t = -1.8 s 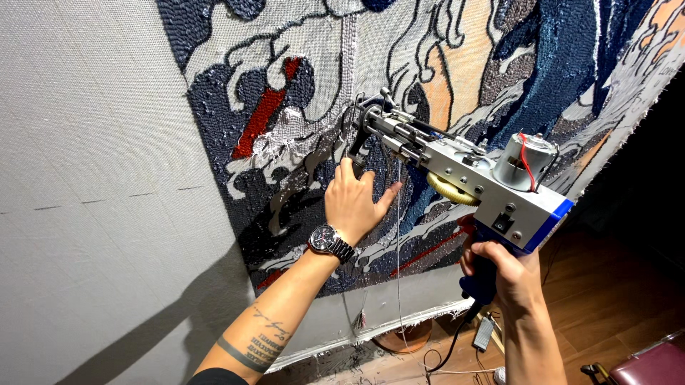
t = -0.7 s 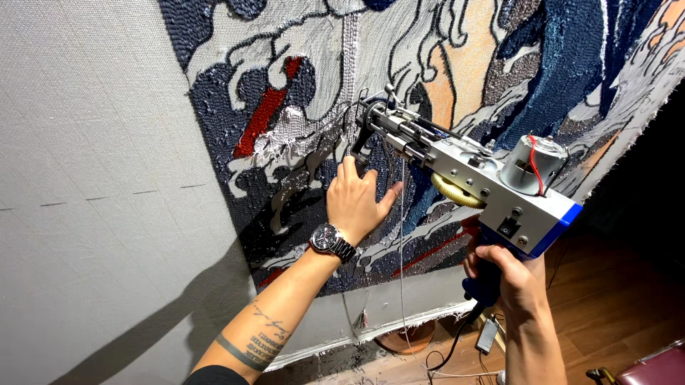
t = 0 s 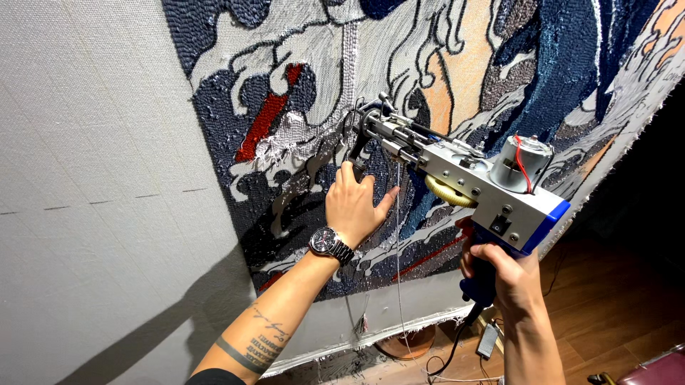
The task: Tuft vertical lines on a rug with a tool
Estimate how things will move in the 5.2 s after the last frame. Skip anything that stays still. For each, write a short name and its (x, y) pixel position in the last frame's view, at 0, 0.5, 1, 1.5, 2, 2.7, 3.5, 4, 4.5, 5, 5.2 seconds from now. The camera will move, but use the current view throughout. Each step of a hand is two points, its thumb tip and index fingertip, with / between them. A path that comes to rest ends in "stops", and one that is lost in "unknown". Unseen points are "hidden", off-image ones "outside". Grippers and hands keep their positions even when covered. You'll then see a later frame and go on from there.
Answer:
silver and blue tufting gun: (471, 186) (467, 181) (453, 171) (433, 169) (438, 165) (428, 174) (428, 176) (431, 171) (420, 176) (428, 169) (429, 164)
left hand: (397, 188)/(366, 191) (393, 191)/(368, 182) (383, 186)/(363, 177) (335, 170)/(336, 158) (329, 157)/(311, 155) (318, 145)/(299, 140) (318, 144)/(299, 138) (318, 138)/(300, 132) (314, 140)/(299, 133) (315, 133)/(298, 129) (316, 131)/(298, 126)
right hand: (474, 248)/(469, 234) (464, 240)/(464, 234) (454, 232)/(454, 232) (442, 226)/(446, 234) (427, 215)/(431, 228) (421, 230)/(416, 223) (424, 236)/(422, 246) (429, 232)/(429, 240) (423, 230)/(425, 236) stops

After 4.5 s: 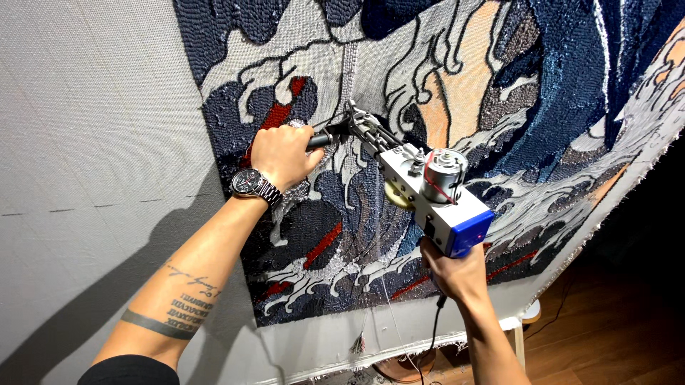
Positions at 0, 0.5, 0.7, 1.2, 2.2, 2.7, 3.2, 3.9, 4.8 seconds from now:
silver and blue tufting gun: (422, 192) (429, 185) (430, 181) (431, 175) (430, 163) (431, 151) (432, 147) (438, 137) (459, 142)
left hand: (320, 151)/(306, 144) (321, 145)/(306, 140) (323, 143)/(306, 137) (322, 133)/(305, 125) (320, 119)/(304, 107) (319, 108)/(303, 98) (319, 99)/(302, 86) (324, 82)/(297, 77) (368, 132)/(360, 102)
right hand: (420, 246)/(423, 252) (419, 245)/(418, 253) (418, 241)/(417, 251) (417, 234)/(413, 235) (418, 222)/(418, 226) (420, 217)/(415, 221) (419, 212)/(414, 204) (427, 197)/(423, 200) (433, 204)/(431, 201)

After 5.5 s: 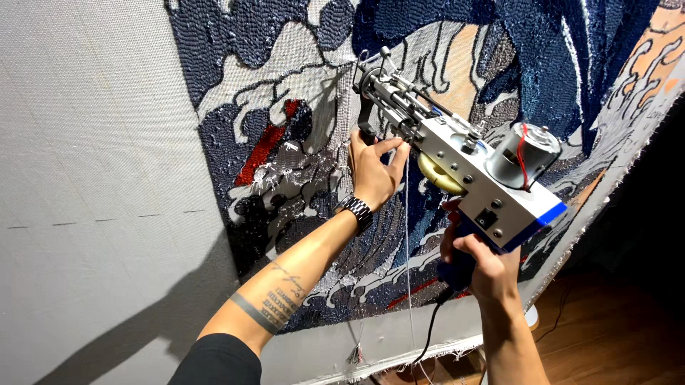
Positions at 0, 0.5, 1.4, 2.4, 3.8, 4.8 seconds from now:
silver and blue tufting gun: (467, 173) (496, 179) (468, 216) (458, 211) (432, 182) (437, 179)
left hand: (406, 146)/(401, 144) (426, 141)/(425, 144) (413, 207)/(411, 206) (405, 211)/(402, 212) (335, 187)/(325, 192) (333, 178)/(322, 182)
right hand: (449, 238)/(451, 234) (480, 253)/(469, 211) (473, 282)/(455, 252) (467, 275)/(456, 247) (431, 239)/(432, 242) (437, 236)/(437, 239)

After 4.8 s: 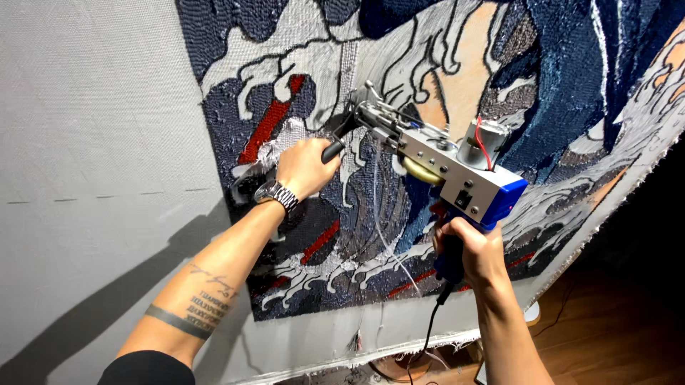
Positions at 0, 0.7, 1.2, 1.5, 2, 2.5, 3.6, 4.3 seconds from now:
silver and blue tufting gun: (445, 168) (450, 159) (453, 148) (456, 140) (461, 129) (467, 124) (511, 154) (502, 187)
left hand: (340, 163)/(329, 167) (338, 150)/(326, 156) (338, 137)/(324, 144) (340, 126)/(324, 134) (340, 112)/(324, 120) (344, 105)/(329, 110) (432, 123)/(428, 125) (429, 176)/(426, 171)
right hand: (440, 226)/(440, 228) (441, 221)/(438, 212) (444, 210)/(441, 201) (446, 203)/(443, 195) (449, 195)/(444, 179) (449, 188)/(445, 178) (500, 229)/(477, 206) (496, 259)/(481, 213)

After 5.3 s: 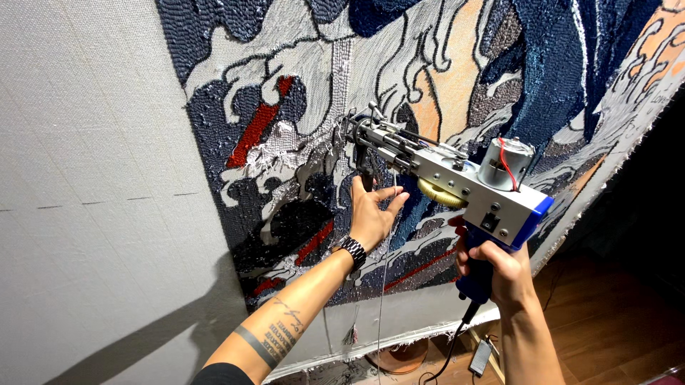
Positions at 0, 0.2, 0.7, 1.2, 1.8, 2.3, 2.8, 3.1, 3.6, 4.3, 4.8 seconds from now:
silver and blue tufting gun: (467, 187) (457, 179) (441, 171) (437, 165) (440, 157) (443, 149) (445, 149) (447, 147) (450, 137) (453, 121) (457, 111)
left hand: (407, 201)/(402, 192) (402, 196)/(393, 186) (331, 174)/(334, 165) (329, 160)/(324, 155) (325, 146)/(324, 141) (326, 142)/(324, 134) (327, 141)/(325, 133) (325, 140)/(324, 131) (327, 128)/(325, 118) (324, 106)/(324, 93) (327, 94)/(326, 78)
right hand: (470, 250)/(463, 231) (459, 238)/(453, 228) (434, 218)/(439, 232) (433, 218)/(437, 233) (435, 214)/(435, 209) (441, 208)/(438, 198) (444, 209)/(440, 211) (447, 207)/(441, 192) (448, 198)/(442, 186) (447, 184)/(444, 178) (448, 175)/(445, 163)

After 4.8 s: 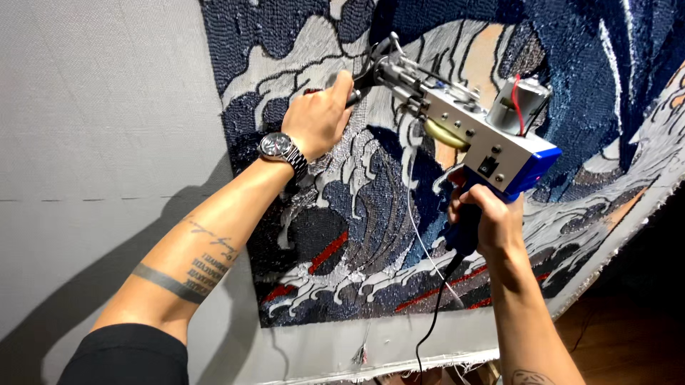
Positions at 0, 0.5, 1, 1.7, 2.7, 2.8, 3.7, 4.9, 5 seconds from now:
silver and blue tufting gun: (471, 133) (480, 142) (513, 183) (512, 201) (490, 209) (489, 208) (450, 190) (455, 181) (454, 180)
left hand: (347, 111)/(347, 96) (398, 150)/(393, 136) (437, 147)/(428, 150) (428, 191)/(427, 185) (415, 217)/(414, 213) (415, 217)/(413, 213) (368, 188)/(360, 182) (354, 166)/(335, 171) (355, 166)/(334, 172)
right hand: (458, 194)/(456, 182) (466, 207)/(460, 204) (504, 250)/(488, 216) (508, 275)/(490, 232) (489, 271)/(477, 246) (486, 269)/(476, 245) (448, 245)/(463, 239) (448, 237)/(448, 240) (450, 237)/(448, 236)

